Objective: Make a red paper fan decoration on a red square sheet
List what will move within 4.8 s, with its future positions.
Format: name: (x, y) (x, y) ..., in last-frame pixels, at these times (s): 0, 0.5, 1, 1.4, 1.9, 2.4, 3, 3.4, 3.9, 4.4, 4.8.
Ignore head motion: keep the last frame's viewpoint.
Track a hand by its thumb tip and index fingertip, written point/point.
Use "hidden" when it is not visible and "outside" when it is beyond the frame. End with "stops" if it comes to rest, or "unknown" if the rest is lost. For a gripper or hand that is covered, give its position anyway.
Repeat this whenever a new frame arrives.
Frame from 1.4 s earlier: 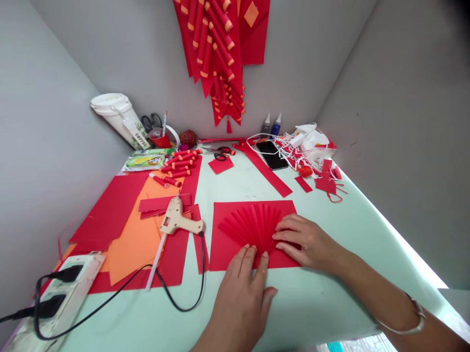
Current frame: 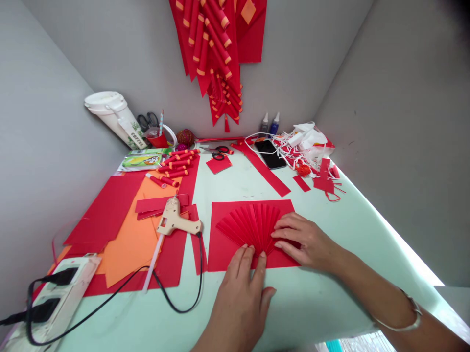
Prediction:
left hand: (269, 287)/(266, 256) (269, 286)/(265, 255) (269, 285)/(265, 255) (269, 286)/(266, 256) (266, 285)/(265, 256) (264, 285)/(265, 257) (263, 284)/(263, 257) (264, 282)/(262, 255) (263, 282)/(261, 255) (263, 282)/(262, 258) (265, 287)/(266, 267)
right hand: (280, 241)/(272, 237) (314, 200)/(307, 198) (303, 206)/(297, 206) (299, 207)/(294, 207) (293, 214)/(288, 212) (283, 230)/(276, 227) (284, 231)/(278, 230) (283, 232)/(278, 233) unknown

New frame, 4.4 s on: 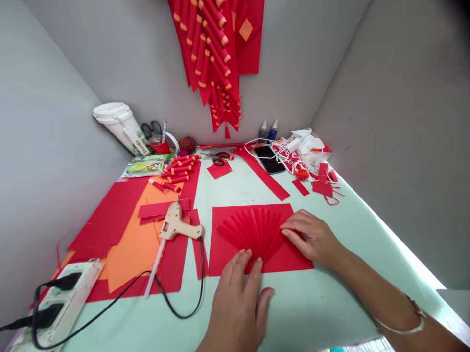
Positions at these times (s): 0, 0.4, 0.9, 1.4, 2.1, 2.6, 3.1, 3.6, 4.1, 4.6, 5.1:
red pleated paper fan: (255, 230) (251, 232) (244, 243) (244, 243) (244, 243) (244, 243) (244, 243) (258, 231) (258, 231) (193, 207) (201, 225)
beige hot glue gun: (176, 224) (176, 224) (176, 224) (175, 228) (175, 214) (186, 205) (293, 250) (321, 256) (318, 260) (311, 239) (266, 222)
left hand: (264, 286)/(262, 262) (265, 290)/(266, 271) (275, 311)/(275, 289) (286, 329)/(277, 318) (289, 332)/(273, 329) (167, 346)/(178, 334) (218, 311)/(226, 298) (265, 271)/(260, 239) (258, 259)/(258, 245) (162, 241)/(169, 241) (186, 247)/(190, 256)
right hand: (286, 231)/(280, 231) (287, 228)/(281, 228) (275, 236)/(267, 233) (186, 246)/(191, 233) (185, 232)/(192, 227) (192, 227)/(192, 230) (292, 302)/(266, 255) (307, 280)/(295, 254) (301, 283)/(289, 259) (291, 264)/(275, 241) (250, 238)/(244, 233)

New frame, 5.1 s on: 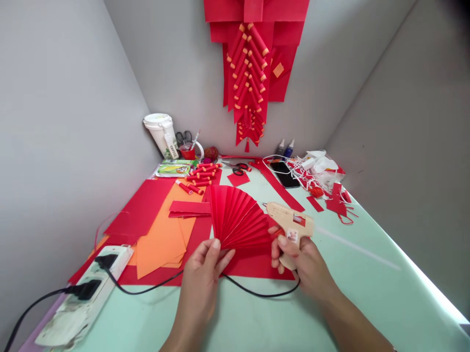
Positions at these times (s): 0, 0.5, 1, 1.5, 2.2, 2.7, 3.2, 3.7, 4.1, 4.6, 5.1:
red pleated paper fan: (236, 219) (238, 217) (239, 217) (239, 218) (238, 218) (238, 219) (238, 219) (231, 221) (231, 221) (231, 234) (214, 223)
beige hot glue gun: (291, 226) (287, 225) (287, 224) (286, 224) (287, 224) (285, 226) (283, 228) (285, 232) (278, 242) (284, 239) (265, 260)
left hand: (219, 239)/(220, 248) (222, 240)/(223, 251) (221, 240)/(223, 252) (222, 240)/(223, 251) (221, 241)/(222, 252) (220, 241)/(223, 252) (221, 243)/(223, 250) (220, 245)/(218, 250) (222, 245)/(223, 246) (221, 242)/(224, 245) (209, 240)/(212, 240)
right hand: (279, 236)/(269, 234) (275, 235)/(269, 234) (275, 235)/(270, 243) (274, 234)/(272, 249) (274, 234)/(275, 253) (271, 236)/(274, 257) (270, 238)/(274, 258) (271, 244)/(269, 253) (263, 257)/(258, 253) (272, 254)/(263, 254) (259, 283)/(257, 287)

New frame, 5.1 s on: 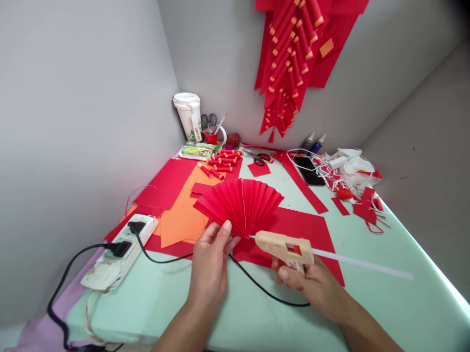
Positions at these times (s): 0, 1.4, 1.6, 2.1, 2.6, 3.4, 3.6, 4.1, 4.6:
right hand: (279, 271)/(275, 274) (275, 270)/(287, 285) (275, 270)/(287, 285) (277, 268)/(289, 281) unknown

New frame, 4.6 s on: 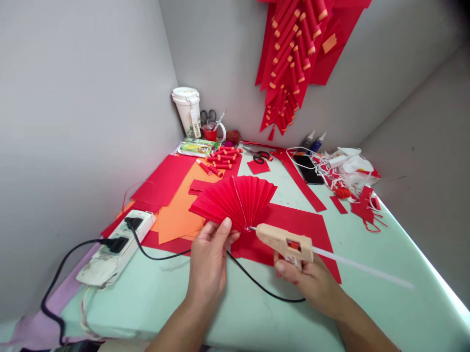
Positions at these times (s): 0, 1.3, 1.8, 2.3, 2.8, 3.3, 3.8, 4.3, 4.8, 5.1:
red pleated paper fan: (237, 200) (113, 201) (132, 201) (175, 196) (301, 213) (346, 209) (348, 212) (337, 244) (322, 251) (320, 250)
beige hot glue gun: hidden (234, 130) (222, 180) (233, 179) stops
red square backing sheet: (283, 234) (283, 234) (283, 234) (283, 234) (283, 234) (283, 234) (287, 236) (306, 252) stops
left hand: (232, 219)/(230, 221) (111, 244)/(111, 238) (128, 236)/(129, 233) (174, 230)/(171, 220) (281, 239)/(288, 227) (266, 228)/(269, 217) (259, 260)/(263, 241) (272, 273)/(276, 257) (284, 254)/(289, 249) (288, 252)/(292, 247)

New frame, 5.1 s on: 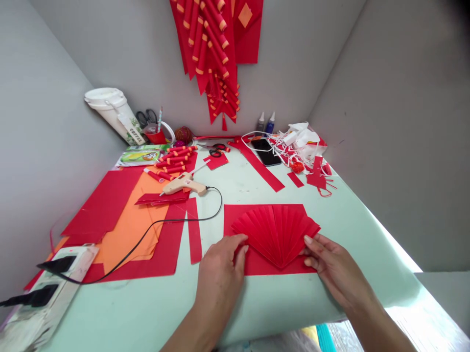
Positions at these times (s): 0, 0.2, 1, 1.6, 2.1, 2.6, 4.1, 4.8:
right hand: (305, 236)/(298, 240) (304, 236)/(299, 240) (302, 233)/(298, 242) (303, 236)/(295, 235) (306, 240)/(303, 233) (306, 242)/(303, 236) (283, 266)/(277, 248) (282, 263)/(274, 249)

